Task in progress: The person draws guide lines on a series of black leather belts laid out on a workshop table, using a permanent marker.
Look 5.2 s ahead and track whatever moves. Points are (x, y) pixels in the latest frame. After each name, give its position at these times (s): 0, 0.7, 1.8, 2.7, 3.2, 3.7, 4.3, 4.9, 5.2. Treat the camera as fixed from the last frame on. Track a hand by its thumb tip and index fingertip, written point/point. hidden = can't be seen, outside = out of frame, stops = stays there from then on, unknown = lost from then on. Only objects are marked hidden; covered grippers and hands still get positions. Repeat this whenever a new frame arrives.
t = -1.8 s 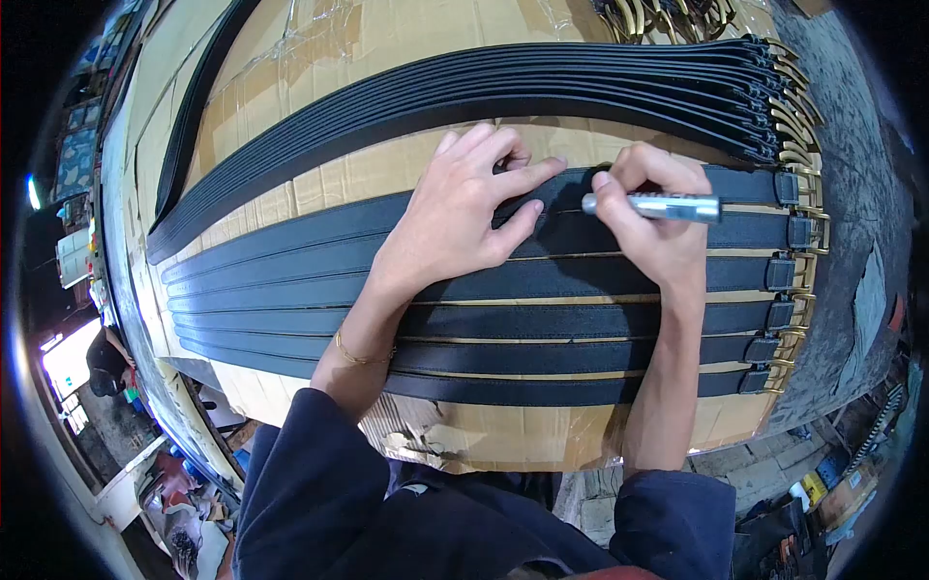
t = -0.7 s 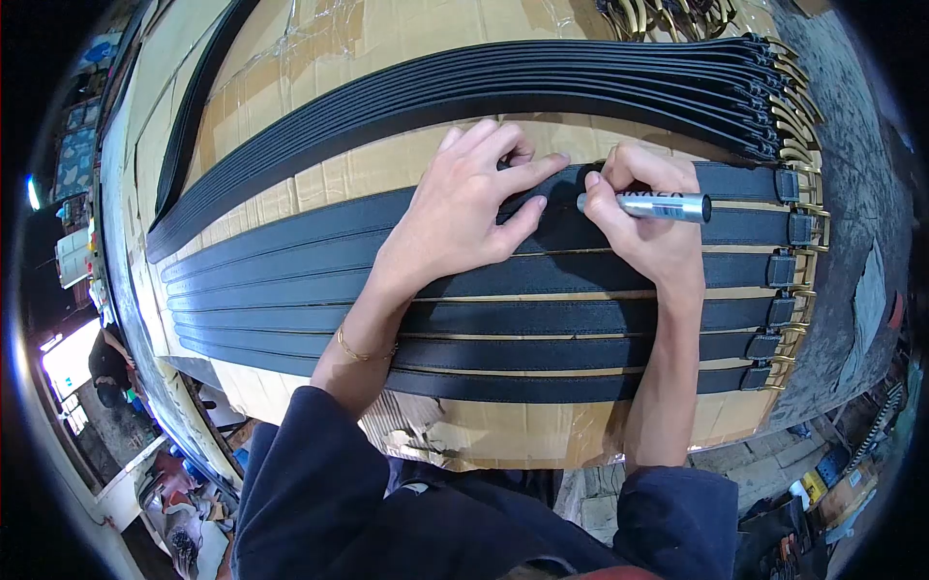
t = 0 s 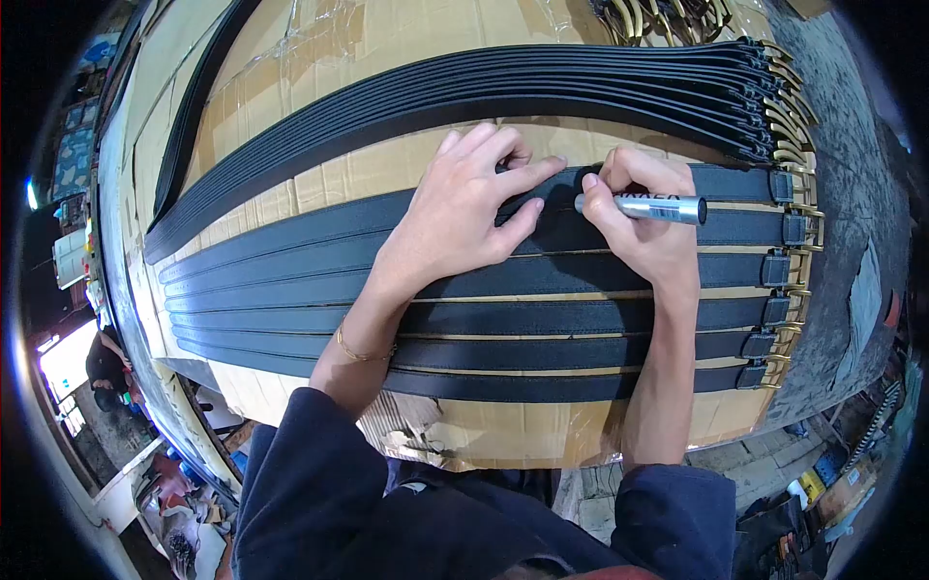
silver permanent marker: (642, 207) (844, 236) (704, 152) (609, 170) (626, 158) (663, 140) (662, 141) (602, 147) (599, 147)
left hand: (530, 204)/(556, 165) (532, 209)/(540, 180) (530, 204)/(549, 167) (533, 206)/(551, 165) (533, 207)/(551, 167) (434, 154)/(439, 141) (417, 203)/(421, 179) (425, 201)/(489, 184) (425, 201)/(490, 184)
right hand: (587, 182)/(620, 197) (860, 255)/(857, 236) (671, 160)/(660, 141) (558, 194)/(570, 177) (569, 178)/(580, 171) (621, 143)/(616, 141) (629, 139)/(619, 139) (544, 150)/(554, 147) (543, 153)/(556, 152)

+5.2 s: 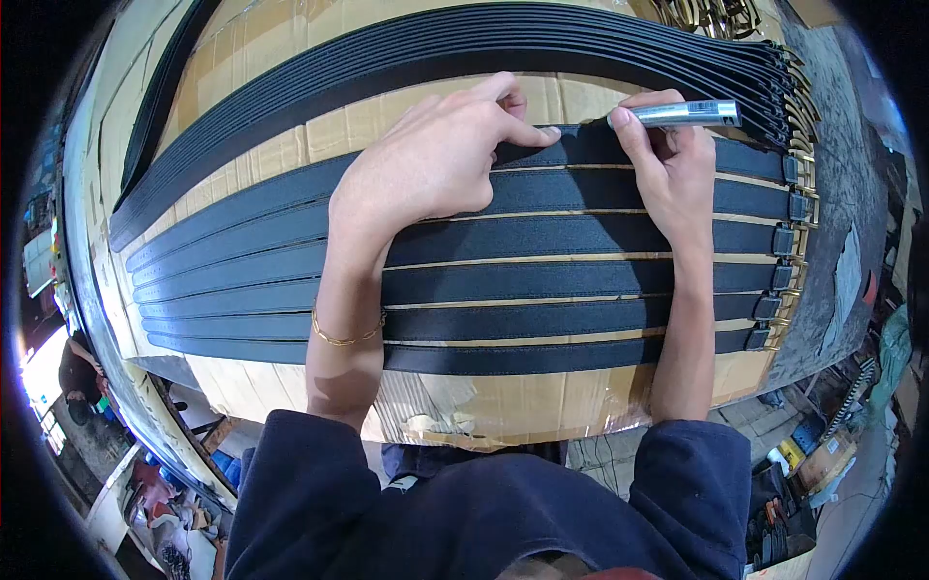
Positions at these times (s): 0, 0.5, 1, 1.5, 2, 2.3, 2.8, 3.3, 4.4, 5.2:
silver permanent marker: (668, 115) (690, 112) (661, 115) (662, 111) (655, 114) (655, 113) (659, 115) (669, 116) (723, 104) (709, 139)
left hand: (473, 151)/(546, 138) (473, 153)/(546, 138) (473, 154)/(546, 139) (472, 155)/(545, 140) (471, 154)/(547, 138) (473, 153)/(547, 136) (473, 154)/(547, 137) (469, 156)/(545, 137) (535, 174)/(538, 160) (329, 152)/(319, 147)
right hand: (615, 112)/(621, 113) (629, 105)/(632, 105) (609, 114)/(619, 114) (608, 112)/(616, 109) (599, 118)/(609, 113) (602, 117)/(614, 110) (600, 119)/(612, 112) (607, 115)/(617, 110) (706, 97)/(678, 84) (652, 130)/(651, 125)

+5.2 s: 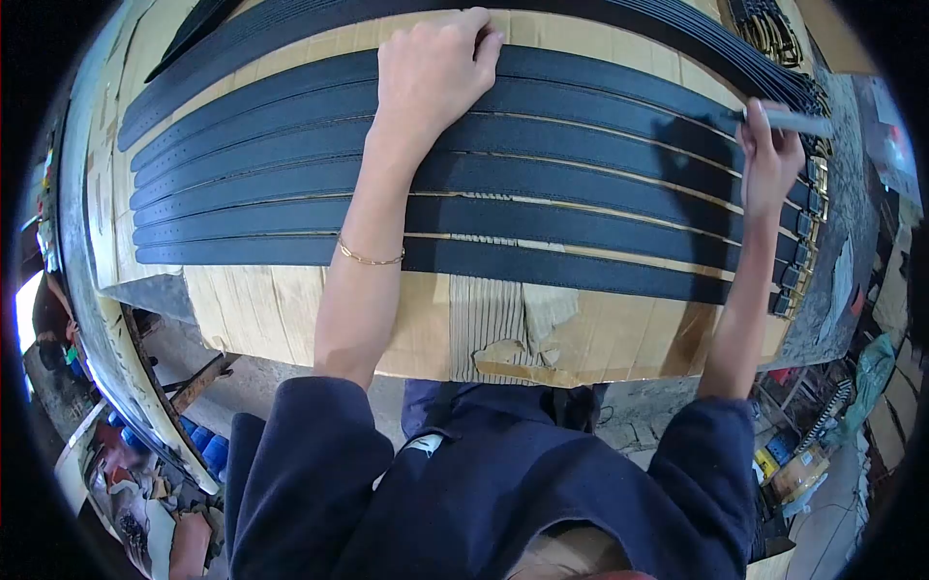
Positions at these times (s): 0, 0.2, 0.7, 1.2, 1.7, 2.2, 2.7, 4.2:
silver permanent marker: (784, 120) (699, 223) (595, 277) (591, 276) (590, 276) (602, 279) (619, 284) (616, 272)
right hand: (749, 106)/(746, 104) (655, 195)/(664, 179) (561, 233)/(582, 234) (556, 232)/(580, 231) (562, 229)/(583, 233) (573, 231)/(593, 234) (587, 234)/(611, 237) (585, 232)/(603, 237)

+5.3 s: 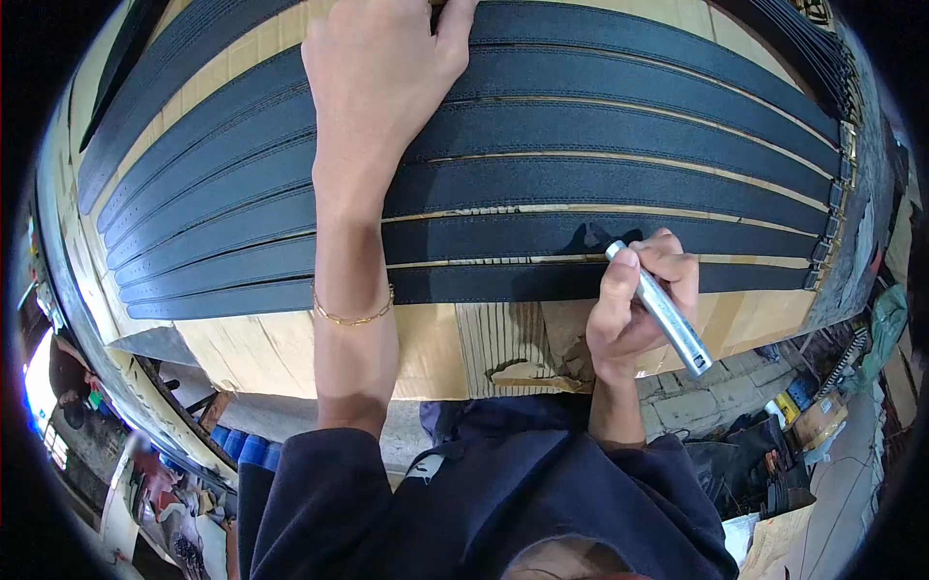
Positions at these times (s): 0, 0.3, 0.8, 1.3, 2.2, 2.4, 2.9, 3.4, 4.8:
silver permanent marker: (656, 303) (643, 295) (597, 314) (532, 298) (539, 302) (533, 300) (543, 300) (545, 304) (612, 316)
right hand: (615, 248)/(635, 263) (604, 240)/(625, 254) (546, 263)/(578, 275) (490, 240)/(522, 263) (498, 245)/(523, 266) (495, 242)/(518, 262) (503, 243)/(531, 264) (510, 242)/(533, 268) (592, 261)/(615, 286)

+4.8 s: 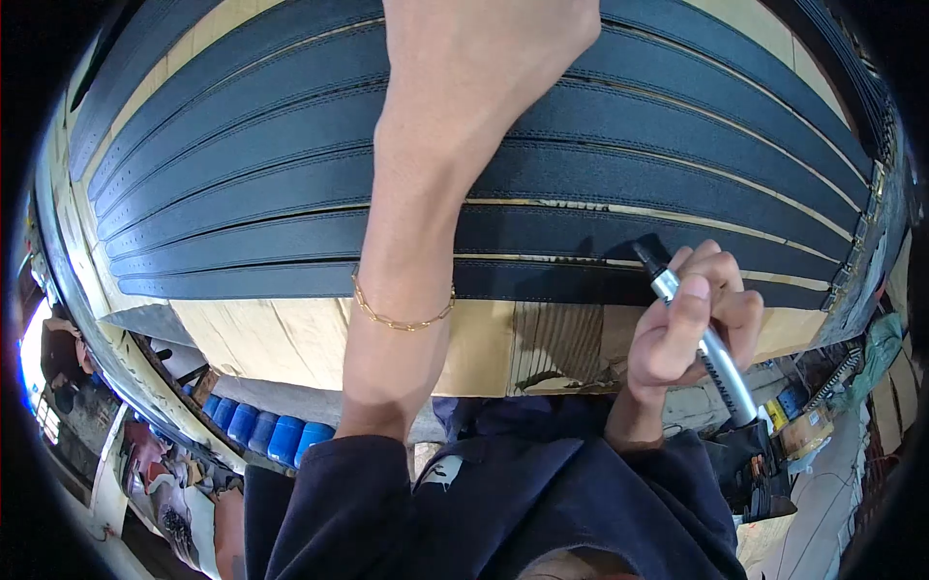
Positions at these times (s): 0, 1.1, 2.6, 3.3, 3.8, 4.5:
silver permanent marker: (700, 336) (673, 320) (678, 337) (791, 346) (660, 366) (652, 373)
right hand: (690, 279)/(702, 304) (645, 260)/(663, 284) (660, 280)/(675, 300) (777, 335)/(810, 305) (626, 314)/(652, 311) (629, 323)/(648, 319)

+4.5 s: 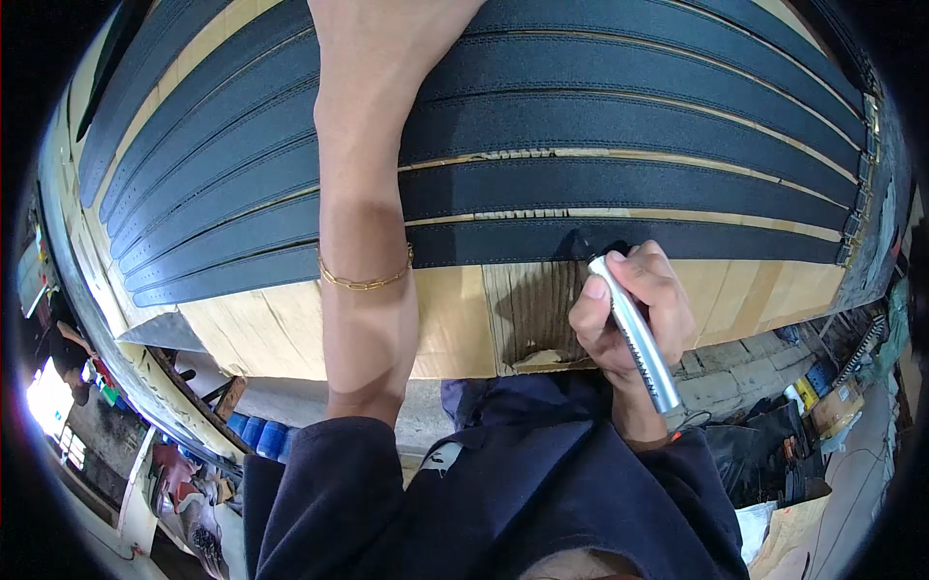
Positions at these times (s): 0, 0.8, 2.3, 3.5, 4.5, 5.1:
silver permanent marker: (630, 328) (682, 309) (615, 324) (641, 316) (683, 304) (733, 294)
right hand: (595, 274)/(616, 267) (634, 279)/(657, 249) (562, 269)/(586, 258) (593, 274)/(615, 249) (648, 276)/(678, 237) (678, 258)/(708, 240)

